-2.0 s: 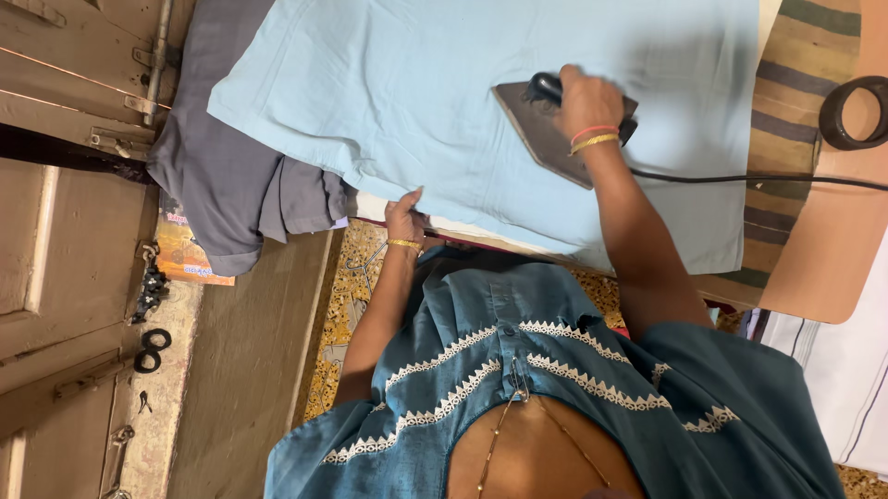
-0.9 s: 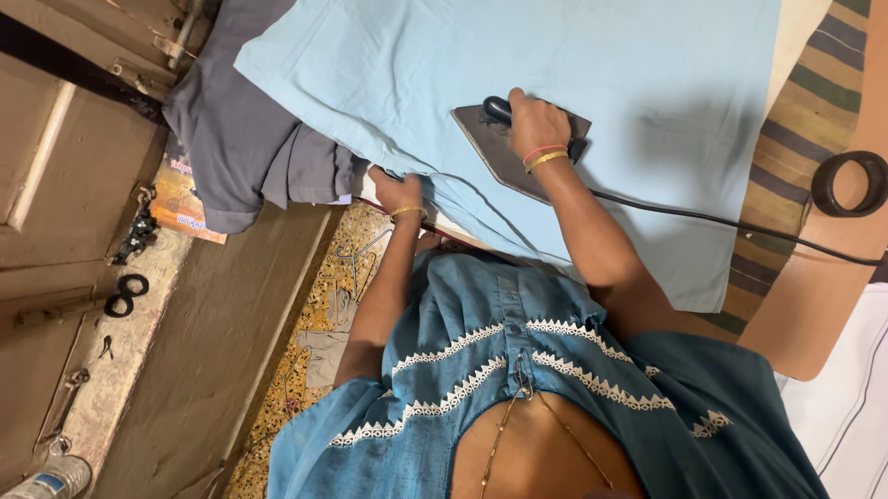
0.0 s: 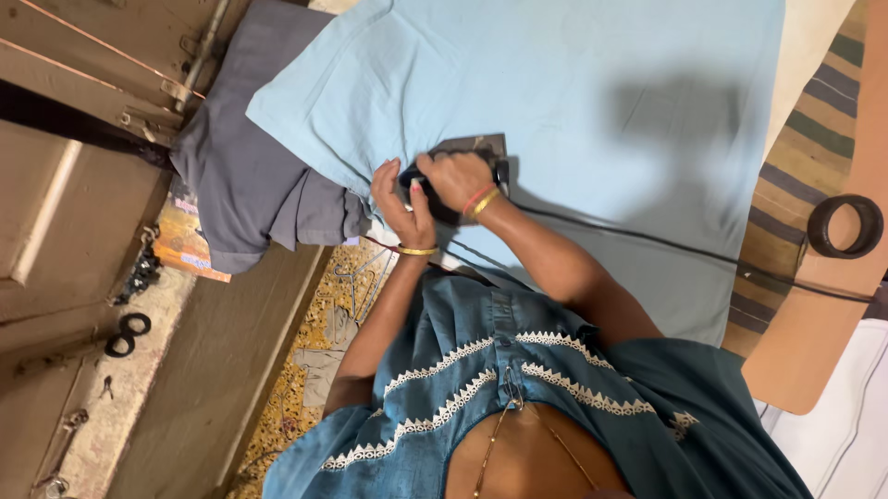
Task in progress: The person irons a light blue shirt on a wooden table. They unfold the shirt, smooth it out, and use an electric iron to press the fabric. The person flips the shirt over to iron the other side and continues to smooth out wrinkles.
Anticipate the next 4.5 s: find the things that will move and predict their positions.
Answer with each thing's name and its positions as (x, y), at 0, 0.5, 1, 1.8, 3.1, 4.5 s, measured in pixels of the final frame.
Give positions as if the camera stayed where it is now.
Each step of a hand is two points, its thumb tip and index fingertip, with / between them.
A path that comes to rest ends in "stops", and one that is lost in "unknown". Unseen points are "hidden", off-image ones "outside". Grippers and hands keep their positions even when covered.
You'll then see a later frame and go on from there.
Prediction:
electric iron with black handle: (458, 176) (496, 166) (551, 146) (569, 68) (747, 109) outside
left hand: (414, 183)/(395, 164) (438, 158)/(420, 129) (480, 172)/(472, 135) (484, 169)/(478, 132) (536, 144)/(542, 110) (540, 95)/(532, 57)
right hand: (433, 178)/(430, 165) (488, 159)/(484, 147) (552, 140)/(551, 128) (573, 52)/(576, 30) (768, 95)/(796, 76) outside

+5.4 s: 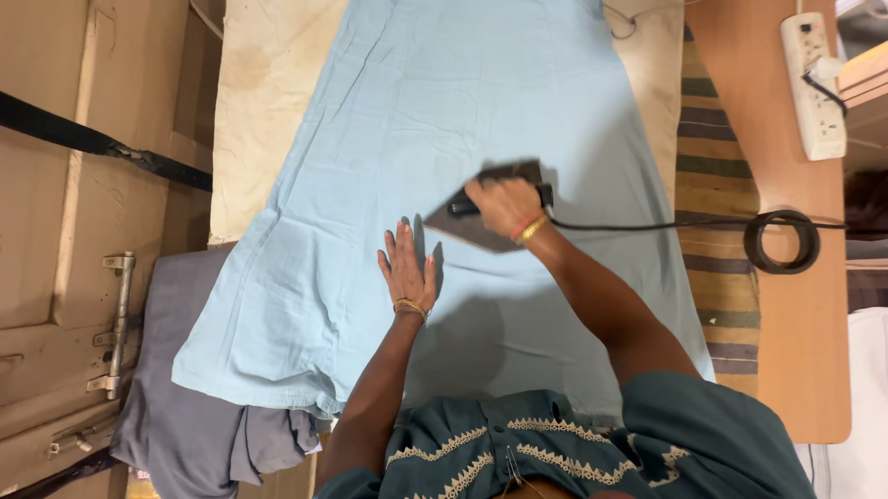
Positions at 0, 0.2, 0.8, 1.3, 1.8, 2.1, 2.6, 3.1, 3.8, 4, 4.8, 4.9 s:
electric iron with black handle: (493, 208) (482, 156) (527, 6) (526, 63) (448, 91) (421, 67) outside (355, 18) (373, 44) (433, 55) (434, 230) (414, 218)
light blue garment: (458, 201) (458, 201) (458, 201) (458, 201) (458, 201) (459, 179) (465, 155) (470, 161) (478, 187) (471, 196) (478, 211) (480, 213)
left hand: (430, 257)/(405, 227) (423, 231)/(401, 204) (418, 198)/(398, 175) (415, 194)/(395, 173) (362, 136)/(341, 117) (317, 94)/(300, 96) (286, 75)/(278, 79) (279, 75)/(272, 76) (279, 154)/(271, 165) (274, 163)/(266, 172) (280, 188)/(274, 198) (280, 188)/(274, 198)
right hand: (485, 204)/(477, 190) (477, 144)/(476, 132) outside (528, 45)/(524, 25) (451, 92)/(437, 77) (423, 64)/(407, 45) outside outside (348, 24)/outside (415, 26)/outside (431, 219)/(425, 206) (411, 209)/(403, 197)

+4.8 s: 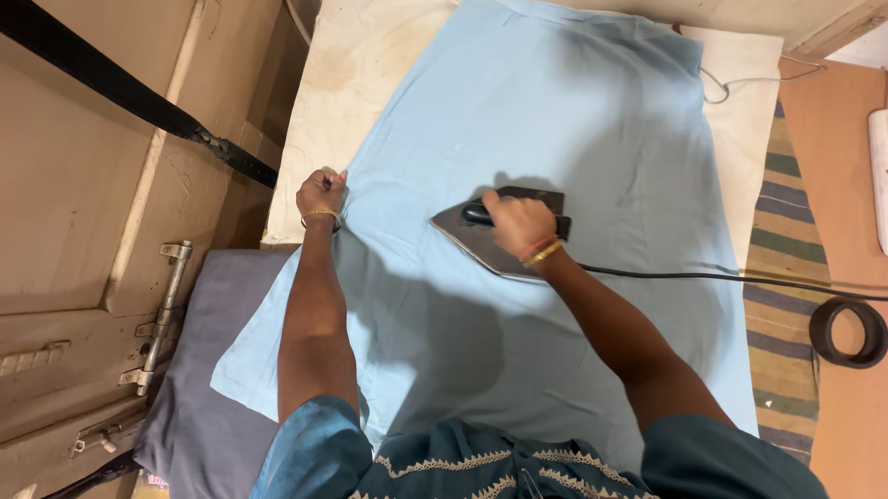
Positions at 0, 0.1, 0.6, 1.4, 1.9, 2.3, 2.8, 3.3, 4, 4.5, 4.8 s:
electric iron with black handle: (502, 233) (484, 218) (427, 127) (376, 194) (409, 208) (524, 243) (679, 201) (729, 187) (714, 223) (725, 316) (719, 374)
left hand: (345, 175)/(337, 185) (345, 176)/(337, 185) (350, 188)/(339, 188) (287, 215)/(288, 216) (290, 193)/(286, 187) (428, 199)/(418, 178) (466, 218)/(452, 188) (470, 212)/(456, 182) (475, 211)/(459, 182) (470, 219)/(455, 188) (487, 241)/(476, 209)
right hand: (501, 221)/(497, 207) (483, 208)/(477, 195) (421, 105)/(416, 87) (348, 178)/(346, 173) (392, 197)/(387, 187) (519, 226)/(519, 217) (684, 180)/(708, 170) (744, 165)/(770, 153) (725, 200)/(743, 191) (740, 298)/(758, 291) (731, 359)/(747, 351)

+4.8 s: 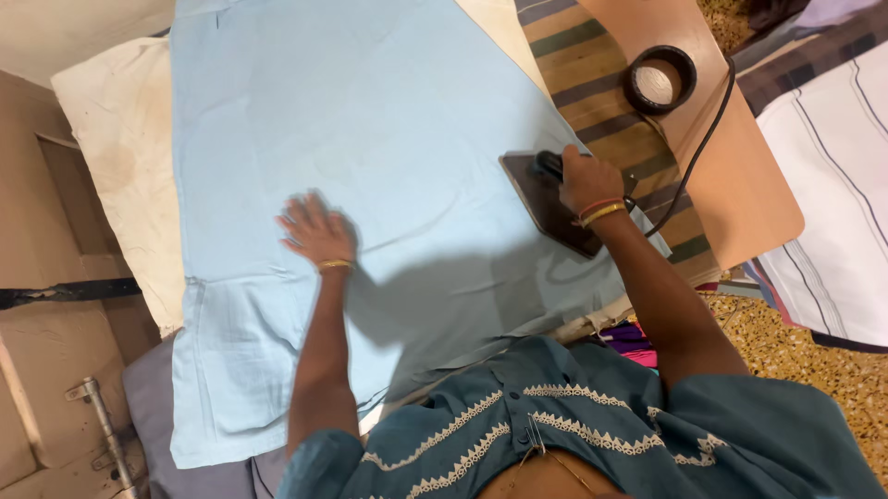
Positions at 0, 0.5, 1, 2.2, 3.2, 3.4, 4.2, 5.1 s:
electric iron with black handle: (559, 198) (617, 197) (621, 174) (665, 91) stops
light blue garment: (368, 208) (368, 208) (368, 208) (360, 213) (356, 220) (362, 218) (483, 195) (483, 182)
left hand: (336, 217)/(309, 197) (490, 271)/(477, 240) (503, 272)/(494, 239) (502, 335)/(503, 298) (473, 297)/(441, 277) (486, 288)/(469, 274) (343, 343)/(308, 346) (350, 315)/(327, 323)
right hand: (566, 179)/(572, 165) (614, 182)/(635, 164) (613, 162)/(632, 138) (504, 75)/(512, 55) (476, 68)/(487, 59) (501, 52)/(510, 36) (507, 302)/(507, 291) (409, 200)/(398, 192)

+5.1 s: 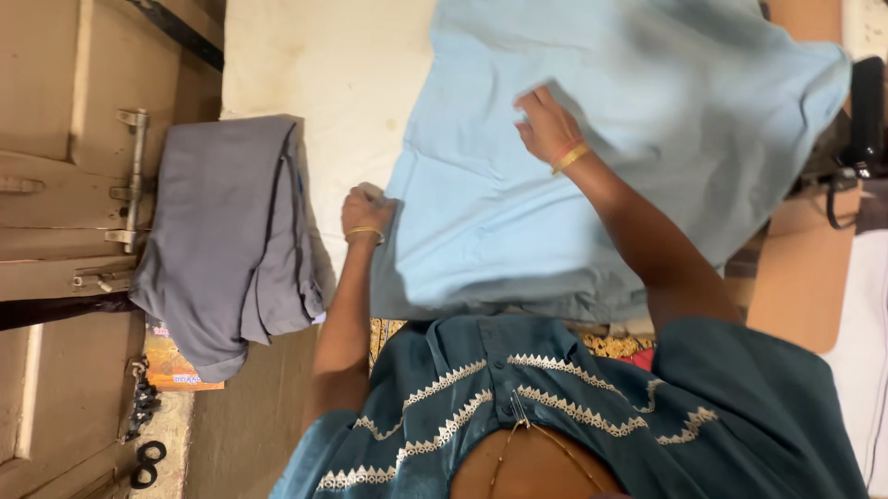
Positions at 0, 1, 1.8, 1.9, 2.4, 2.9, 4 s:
electric iron with black handle: (853, 132) (853, 132) (853, 132) (853, 132) (862, 102) (872, 119) (537, 201)
light blue garment: (590, 152) (540, 124) (561, 150) stops
left hand: (396, 204)/(370, 201) (361, 189)/(337, 179) (423, 247)/(427, 221) (421, 249)/(422, 232) (504, 224)/(495, 203) (512, 218)/(493, 188) (512, 298)/(515, 292)
right hand: (522, 127)/(517, 112) (428, 58)/(405, 32) (560, 271)/(576, 268) (581, 288)/(601, 286) (833, 120)/(886, 104) (849, 122)/outside (535, 189)/(539, 157)

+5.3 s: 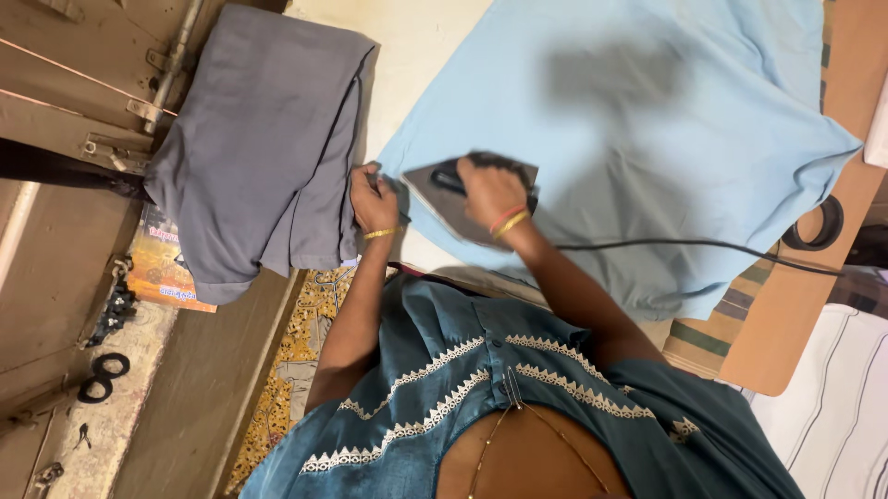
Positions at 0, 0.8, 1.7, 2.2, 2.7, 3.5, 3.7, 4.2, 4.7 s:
electric iron with black handle: (475, 197) (468, 79) (546, 218) (571, 211) (609, 268) (852, 298) outside (882, 244) (873, 246)
light blue garment: (624, 139) (626, 125) (656, 139) stops
left hand: (382, 181)/(373, 167) (388, 178)/(386, 167) (447, 161)/(443, 133) (460, 173)/(453, 139) (468, 163)/(467, 141) (627, 245)/(643, 210) (622, 243)/(637, 210) (624, 242)/(638, 208) (616, 236)/(629, 203)
right hand: (472, 197)/(468, 172) (470, 61)/(467, 40) (526, 221)/(533, 199) (550, 207)/(552, 191) (568, 259)/(588, 245) (867, 273)/(859, 287) outside outside (865, 230)/outside

